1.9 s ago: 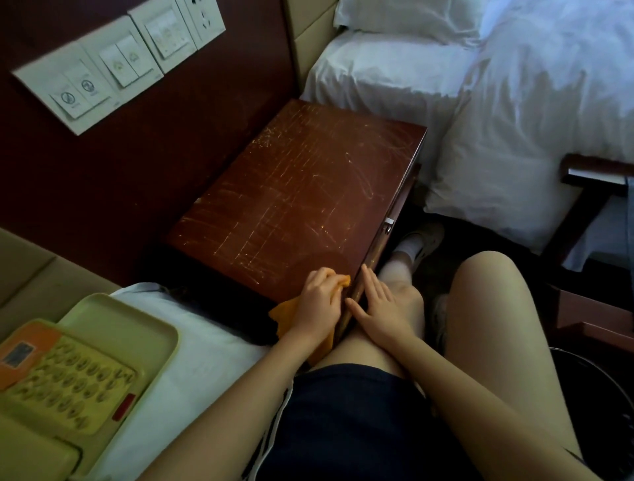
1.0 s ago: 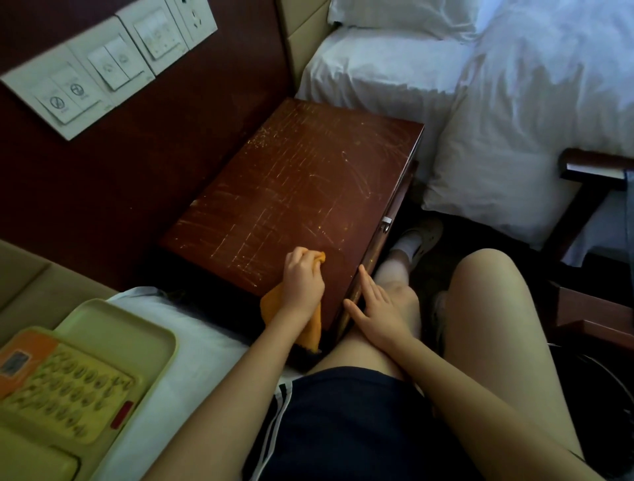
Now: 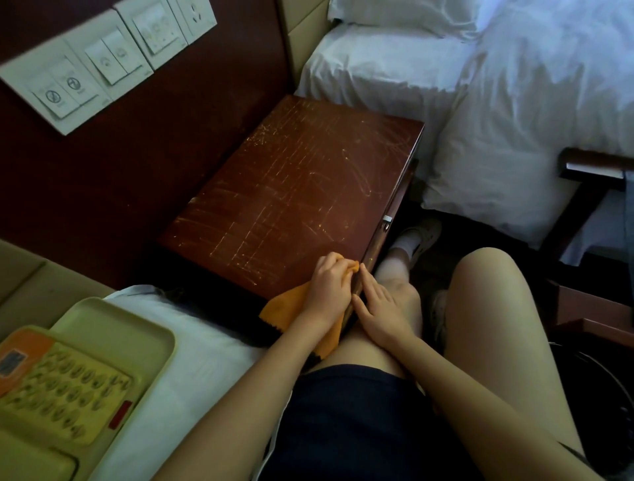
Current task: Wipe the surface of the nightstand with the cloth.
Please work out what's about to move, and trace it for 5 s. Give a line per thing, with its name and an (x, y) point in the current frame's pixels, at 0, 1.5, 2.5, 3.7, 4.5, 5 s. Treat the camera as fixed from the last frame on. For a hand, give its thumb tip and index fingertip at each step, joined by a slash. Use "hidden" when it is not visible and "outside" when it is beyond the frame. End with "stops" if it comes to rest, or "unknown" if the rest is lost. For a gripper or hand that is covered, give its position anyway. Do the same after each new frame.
orange cleaning cloth: (309, 306) (259, 299) (257, 303) (284, 303) (269, 314) (250, 295)
left hand: (346, 269)/(351, 261) (263, 286)/(267, 276) (253, 276)/(257, 265) (283, 273)/(287, 265) (234, 261)/(278, 264) (249, 273)/(253, 271)
right hand: (350, 293)/(360, 261) (312, 312)/(308, 286) (313, 304)/(309, 274) (317, 303)/(313, 273) (255, 275)/(242, 269) (290, 300)/(285, 283)

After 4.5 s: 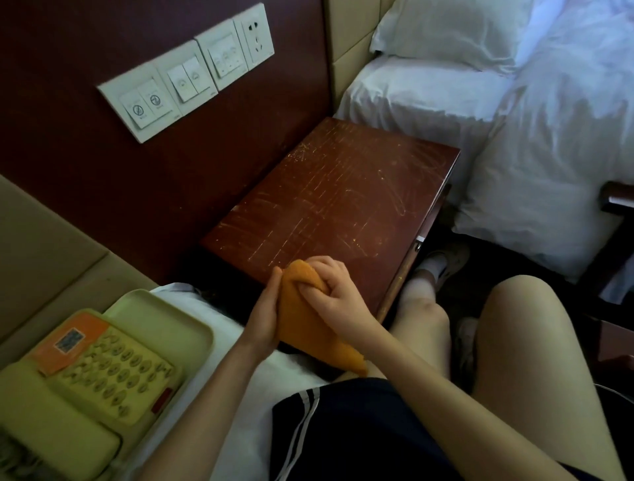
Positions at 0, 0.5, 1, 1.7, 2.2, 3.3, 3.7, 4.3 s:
orange cleaning cloth: (309, 317) (287, 300) (287, 307) (296, 312) (294, 310) (307, 296) (292, 297) (297, 297)
left hand: (280, 264)/(320, 271) (287, 278)/(292, 277) (323, 293)/(318, 280) (318, 287)/(315, 274) (313, 296)/(313, 286) (346, 273)/(348, 264) (325, 269)/(324, 261) (327, 276)/(324, 262)
right hand: (298, 279)/(287, 272) (325, 308)/(321, 291) (350, 301)/(347, 285) (351, 317)/(350, 289) (360, 298)/(352, 266) (358, 299)/(359, 271) (349, 297)/(349, 268) (347, 292)/(348, 262)

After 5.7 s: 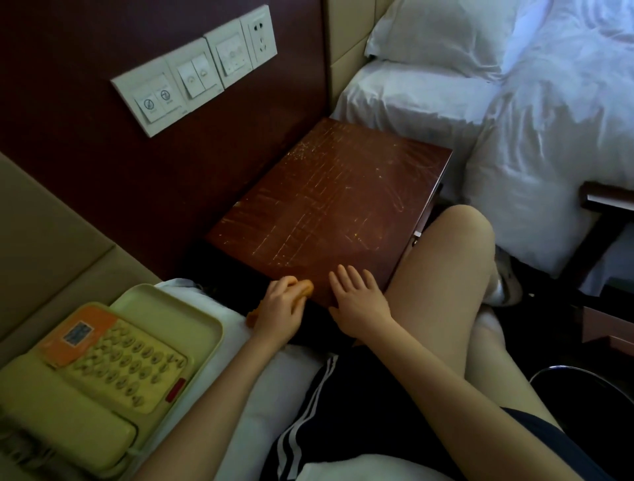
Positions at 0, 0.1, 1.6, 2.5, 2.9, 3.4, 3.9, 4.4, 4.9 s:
orange cleaning cloth: (282, 301) (274, 299) (284, 293) (280, 277) (278, 285) (288, 291) (305, 292) (295, 276) (285, 272)
left hand: (301, 295)/(308, 280) (284, 289)/(288, 274) (288, 279)/(293, 268) (285, 262)/(290, 253) (280, 270)/(286, 263) (292, 281)/(298, 272) (314, 284)/(322, 273) (312, 265)/(319, 256) (298, 259)/(301, 252)
right hand: (327, 302)/(329, 266) (325, 305)/(325, 268) (348, 299)/(347, 266) (353, 293)/(354, 260) (355, 292)/(357, 260) (358, 290)/(359, 261) stops

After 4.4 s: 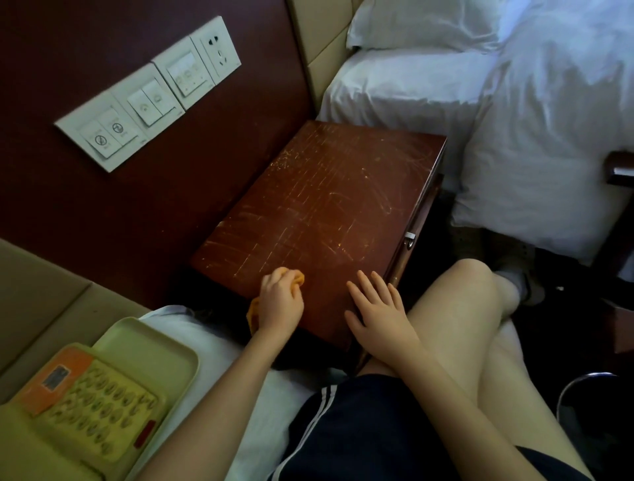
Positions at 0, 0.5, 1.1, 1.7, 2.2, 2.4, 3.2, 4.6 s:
orange cleaning cloth: (275, 298) (266, 293) (274, 291) (277, 291) (282, 289) (297, 297) (293, 301) (286, 304)
left hand: (292, 283)/(300, 273) (277, 279)/(282, 270) (290, 274)/(294, 263) (297, 277)/(300, 265) (300, 271)/(300, 257) (332, 280)/(335, 266) (315, 290)/(320, 275) (307, 279)/(310, 269)
right hand: (345, 306)/(347, 274) (345, 306)/(346, 273) (344, 306)/(347, 273) (347, 303)/(351, 272) (347, 302)/(351, 271) (349, 303)/(353, 272) (354, 298)/(360, 269) (365, 299)/(369, 269)

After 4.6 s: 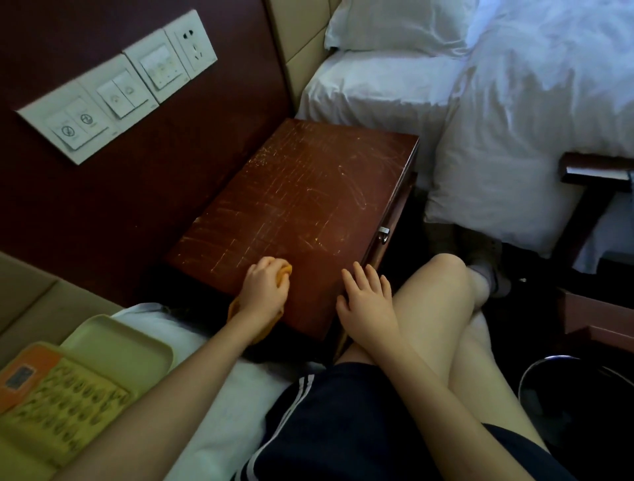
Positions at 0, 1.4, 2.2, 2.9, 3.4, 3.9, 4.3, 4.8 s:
orange cleaning cloth: (263, 298) (286, 281) (315, 279) (269, 303) (227, 298) (222, 292) (204, 291) (207, 287)
left hand: (284, 273)/(287, 263) (314, 263)/(314, 248) (348, 260)/(350, 244) (280, 302)/(285, 283) (230, 288)/(234, 274) (224, 277)/(229, 266) (203, 274)/(210, 267) (207, 269)/(212, 262)
right hand: (340, 290)/(344, 261) (358, 289)/(364, 259) (359, 288)/(365, 259) (318, 299)/(317, 267) (316, 303)/(308, 274) (315, 303)/(311, 271) (319, 301)/(315, 268) (320, 301)/(316, 268)

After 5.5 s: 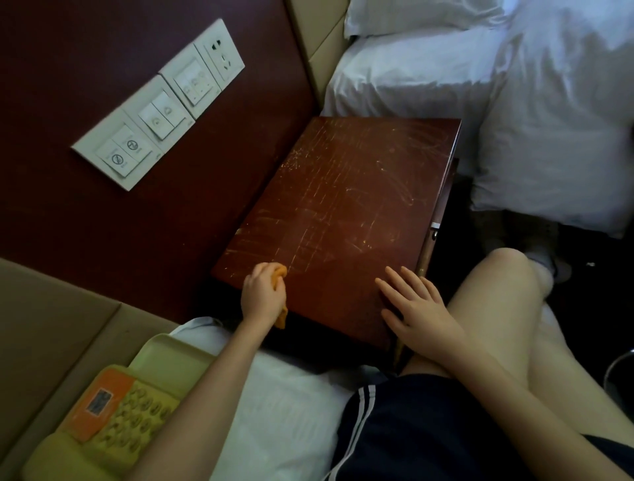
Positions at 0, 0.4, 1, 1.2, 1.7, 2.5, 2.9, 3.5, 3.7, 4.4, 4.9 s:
orange cleaning cloth: (276, 293) (254, 300) (261, 297) (282, 293) (276, 288) (287, 308) (297, 296) (304, 295) (294, 304) (277, 295) (282, 300)
left hand: (277, 277)/(283, 267) (253, 282)/(258, 273) (259, 277)/(265, 269) (284, 278)/(290, 269) (276, 273)/(282, 264) (291, 296)/(298, 284) (303, 278)/(310, 269) (312, 281)/(319, 270) (298, 290)/(306, 281) (278, 276)/(287, 268) (286, 285)/(296, 278)

